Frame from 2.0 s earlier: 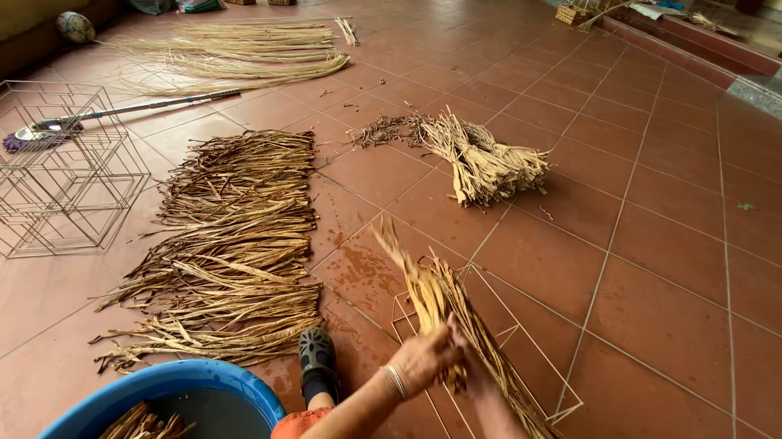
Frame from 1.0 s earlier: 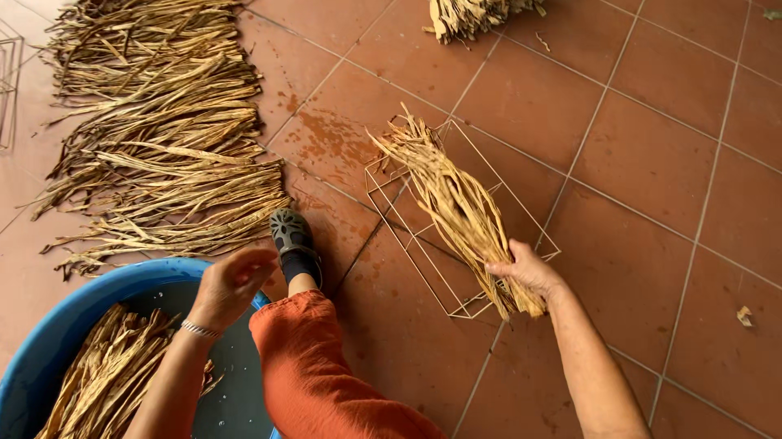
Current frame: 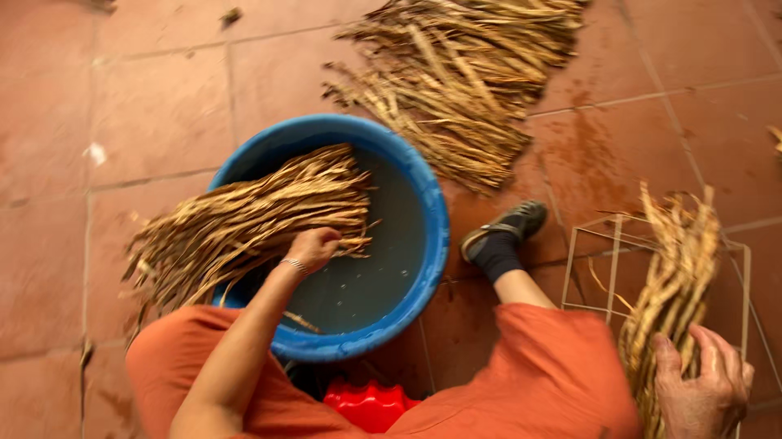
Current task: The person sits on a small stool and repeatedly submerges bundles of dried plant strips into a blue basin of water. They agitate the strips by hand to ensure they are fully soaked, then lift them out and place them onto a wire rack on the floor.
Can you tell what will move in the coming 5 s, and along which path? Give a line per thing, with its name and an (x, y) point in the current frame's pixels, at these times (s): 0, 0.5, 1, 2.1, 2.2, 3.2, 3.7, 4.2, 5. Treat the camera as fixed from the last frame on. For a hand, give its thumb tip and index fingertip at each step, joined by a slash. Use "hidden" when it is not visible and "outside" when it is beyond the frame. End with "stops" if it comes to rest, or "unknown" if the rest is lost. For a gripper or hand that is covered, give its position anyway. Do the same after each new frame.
small bunch of long wet plant strips: hidden (320, 258) (330, 273) (342, 294) (344, 295) (351, 292) (375, 279) (377, 302) (366, 335)
left hand: (337, 240)/(339, 235) (342, 266)/(346, 244) (361, 276)/(361, 272) (359, 299)/(360, 300) (358, 301)/(359, 302) (382, 273)/(381, 274) (412, 269)/(407, 273) (382, 307)/(377, 308) (358, 287)/(358, 285)
right hand: (655, 342)/(687, 340) (385, 280)/(393, 270) (382, 266)/(382, 268) (379, 263)/(372, 266) (377, 262)/(370, 264) (382, 257)/(372, 262) (442, 229)/(434, 233) (523, 204)/(509, 207) (389, 261)/(395, 268)

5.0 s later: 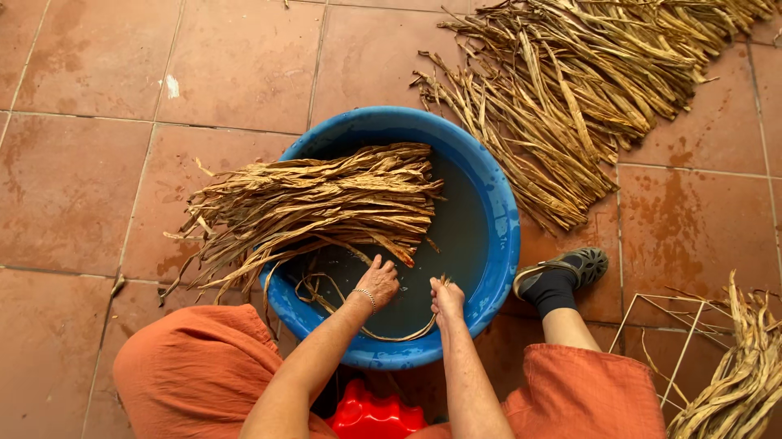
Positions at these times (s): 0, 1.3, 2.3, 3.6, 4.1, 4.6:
small bunch of long wet plant strips: (389, 339) (403, 290) (445, 288) (404, 299) (429, 300) (449, 291)
left hand: (391, 288)/(391, 285) (467, 280)/(461, 275) (383, 311)/(379, 311) (457, 260)/(454, 266) (455, 305)/(449, 306) (397, 316)/(395, 313)
right hand: (429, 271)/(434, 279) (492, 249)/(481, 253) (657, 238)/(646, 238) (460, 257)/(451, 251) (540, 242)/(532, 244) (605, 244)/(600, 243)

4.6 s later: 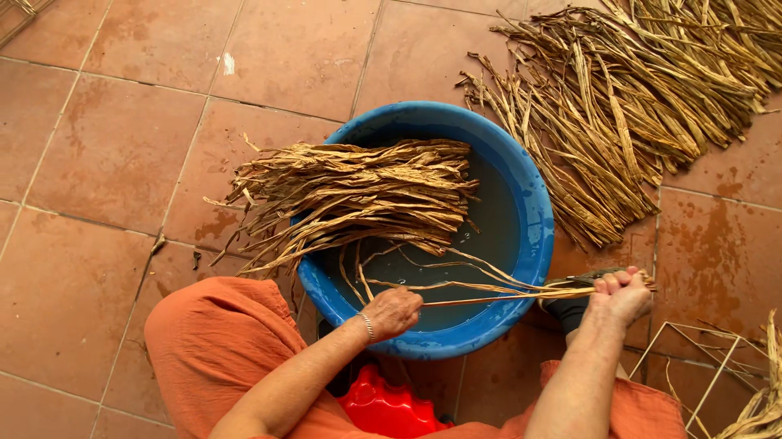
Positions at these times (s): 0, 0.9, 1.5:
small bunch of long wet plant strips: (470, 293) (407, 337) (400, 301)
left hand: (416, 310)/(414, 307) (398, 245)/(401, 238) (469, 275)/(463, 279)
right hand: (637, 266)/(632, 265) (427, 279)/(433, 282) (477, 258)/(470, 258)

